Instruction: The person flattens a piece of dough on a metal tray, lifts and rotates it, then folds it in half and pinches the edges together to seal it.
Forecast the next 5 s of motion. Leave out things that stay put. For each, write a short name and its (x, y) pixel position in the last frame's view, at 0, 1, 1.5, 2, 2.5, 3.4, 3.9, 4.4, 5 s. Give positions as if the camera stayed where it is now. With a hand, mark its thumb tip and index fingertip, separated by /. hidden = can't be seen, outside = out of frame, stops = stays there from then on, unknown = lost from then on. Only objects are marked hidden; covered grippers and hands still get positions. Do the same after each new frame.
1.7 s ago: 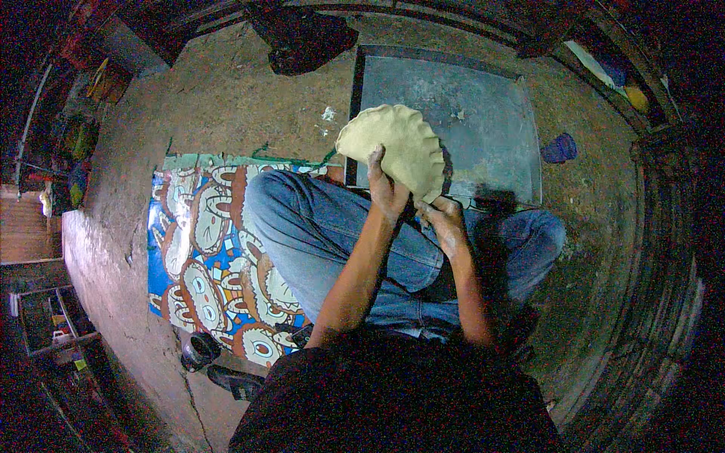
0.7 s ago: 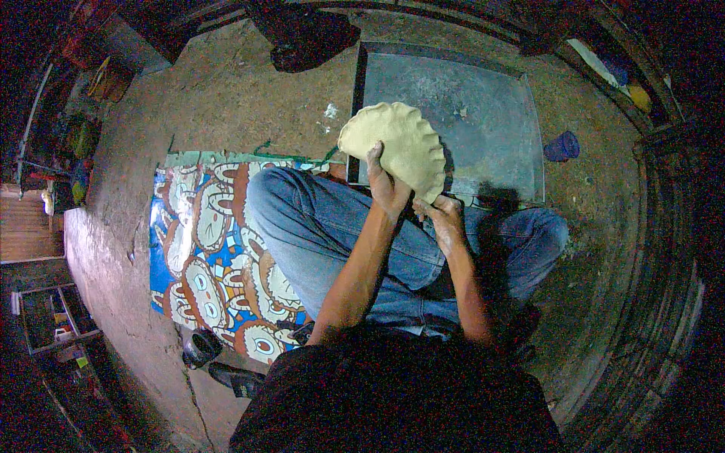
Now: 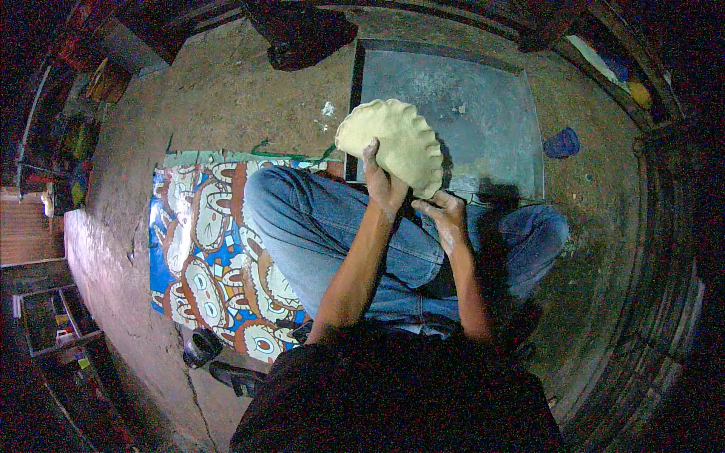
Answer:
half-moon crimped dough: (397, 139) (402, 143) (405, 145) (408, 147) (412, 149) (418, 153) (420, 154) (422, 154) (429, 158)
left hand: (370, 141)/(393, 124) (381, 142)/(403, 128) (385, 142)/(403, 130) (397, 146)/(410, 138) (405, 148)/(417, 141) (414, 152)/(424, 145) (412, 151)/(426, 145) (416, 154)/(428, 142) (427, 162)/(429, 144)
right hand: (418, 202)/(418, 193) (434, 193)/(440, 178) (437, 196)/(442, 181) (441, 192)/(448, 180) (445, 188)/(451, 174) (452, 187)/(453, 175) (455, 182)/(458, 168) (457, 177)/(462, 171) (459, 177)/(465, 164)

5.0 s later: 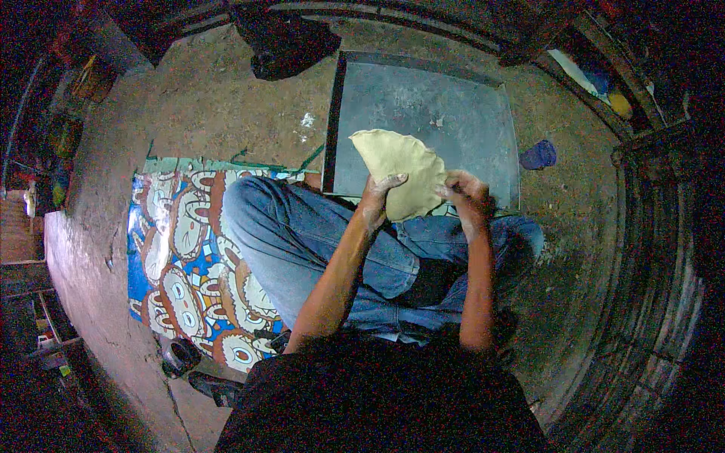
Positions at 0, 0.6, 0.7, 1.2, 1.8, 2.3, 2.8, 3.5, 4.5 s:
half-moon crimped dough: (406, 171) (408, 172) (409, 172) (411, 174) (414, 176) (419, 177) (422, 178) (425, 182) (430, 184)
left hand: (403, 175)/(406, 157) (409, 179)/(409, 159) (411, 179)/(411, 159) (415, 182)/(414, 161) (421, 189)/(417, 165) (424, 193)/(419, 168) (427, 194)/(423, 168) (428, 199)/(428, 169) (428, 201)/(430, 176)
right hand: (435, 190)/(441, 177) (440, 193)/(445, 179) (442, 190)/(446, 177) (446, 183)/(448, 166) (445, 179)/(446, 158) (451, 179)/(450, 159) (447, 178)/(442, 151) (447, 175)/(440, 151) (443, 171)/(432, 145)

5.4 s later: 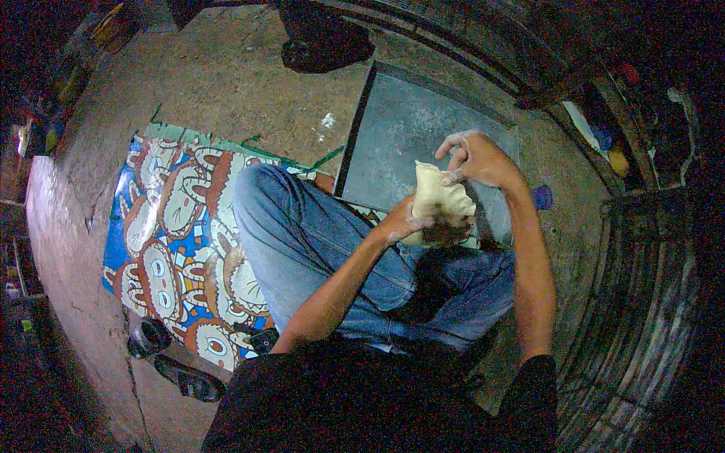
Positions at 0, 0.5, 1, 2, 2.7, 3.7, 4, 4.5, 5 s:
half-moon crimped dough: (441, 206) (441, 207) (442, 205) (439, 207) (443, 203) (424, 180) (431, 175) (407, 169) (399, 190)
left hand: (436, 222)/(440, 196) (437, 224)/(440, 195) (437, 222)/(440, 199) (438, 219)/(438, 193) (444, 209)/(442, 186) (398, 149)/(417, 144) (392, 132)/(421, 129) (414, 161)/(417, 146) (420, 166)/(440, 166)
right hand: (447, 184)/(442, 159) (439, 181)/(430, 155) (440, 176)/(429, 150) (410, 165)/(409, 151) (404, 161)/(401, 141) (429, 219)/(443, 185) (448, 210)/(447, 179) (416, 237)/(425, 207) (412, 212)/(417, 193)

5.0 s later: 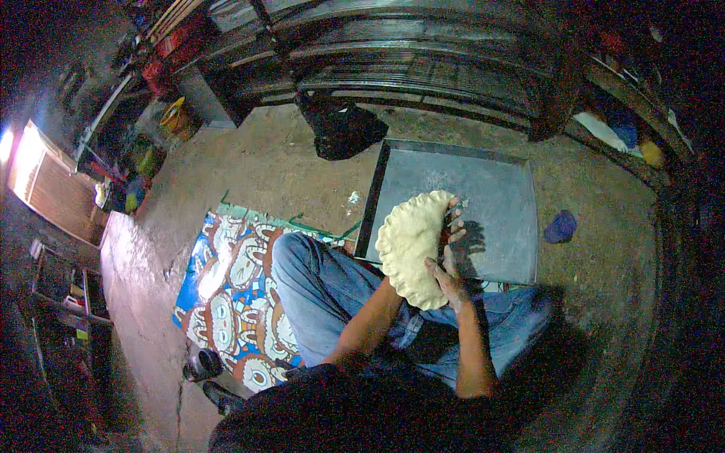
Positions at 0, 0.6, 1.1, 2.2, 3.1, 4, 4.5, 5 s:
half-moon crimped dough: (411, 247) (442, 246) (451, 240) (478, 236) (455, 219) (437, 233) stops
left hand: (420, 222)/(441, 220) (445, 218)/(466, 222) (446, 208)/(469, 216) (454, 266)/(453, 239) (422, 226)/(429, 218) (399, 224)/(393, 214) (412, 228)/(401, 220) (428, 233)/(415, 233)
right hand: (427, 265)/(436, 249) (446, 255)/(459, 242) (450, 259)/(466, 241) (493, 239)/(487, 227) (483, 228)/(479, 212) (489, 237)/(497, 233) (469, 238)/(484, 249) (462, 249)/(473, 257)

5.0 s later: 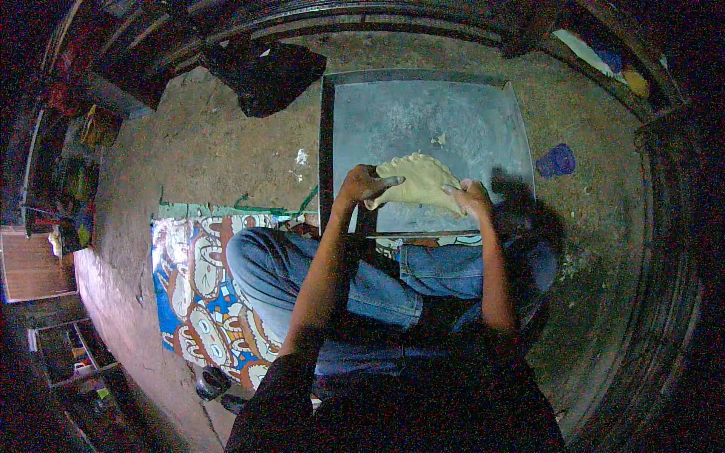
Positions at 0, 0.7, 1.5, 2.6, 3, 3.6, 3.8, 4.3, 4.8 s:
half-moon crimped dough: (417, 181) (416, 178) (421, 166) (416, 154) stops
left hand: (400, 184)/(383, 184) (395, 188)/(387, 172) (392, 186)/(392, 162) (293, 148)/(339, 117) (312, 138)/(346, 125) (421, 176)/(421, 146) (417, 178)/(416, 149) (418, 177)/(414, 156) (393, 171)/(401, 171)
right hand: (442, 192)/(455, 197) (442, 195)/(445, 182) (445, 193)/(446, 163) (524, 159)/(487, 135) (515, 155)/(482, 139) (431, 179)/(434, 151) (431, 181)/(433, 153) (424, 173)/(425, 146) (428, 188)/(437, 185)

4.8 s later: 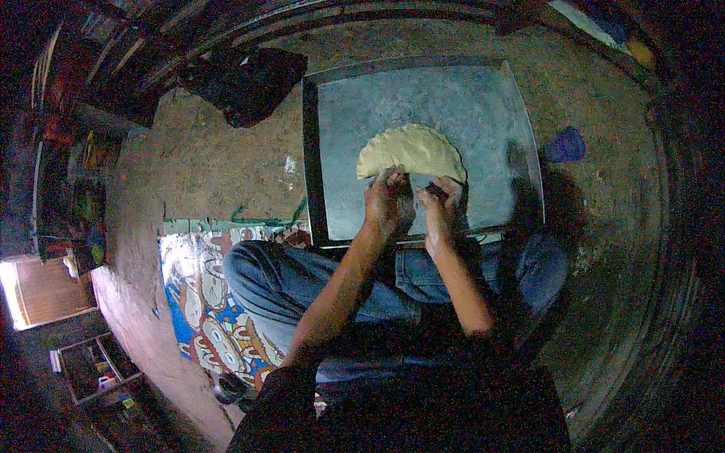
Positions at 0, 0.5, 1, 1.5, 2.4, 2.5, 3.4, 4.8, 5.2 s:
half-moon crimped dough: (411, 151) (413, 150) (411, 148) (410, 148) (416, 151) (417, 152) (412, 184) (419, 187) (403, 182)
left hand: (389, 170)/(398, 169) (383, 165)/(389, 165) (385, 153)/(389, 152) (359, 151)/(376, 143) (325, 170)/(369, 140) (331, 169)/(371, 141) (361, 169)/(387, 142) (333, 166)/(398, 137) (326, 173)/(368, 142)
right hand: (426, 187)/(436, 183) (447, 173)/(447, 170) (438, 162)/(439, 156) (445, 161)/(446, 146) (506, 172)/(468, 142) (501, 170)/(468, 142) (489, 167)/(452, 136) (503, 165)/(446, 141) (471, 163)/(430, 153)

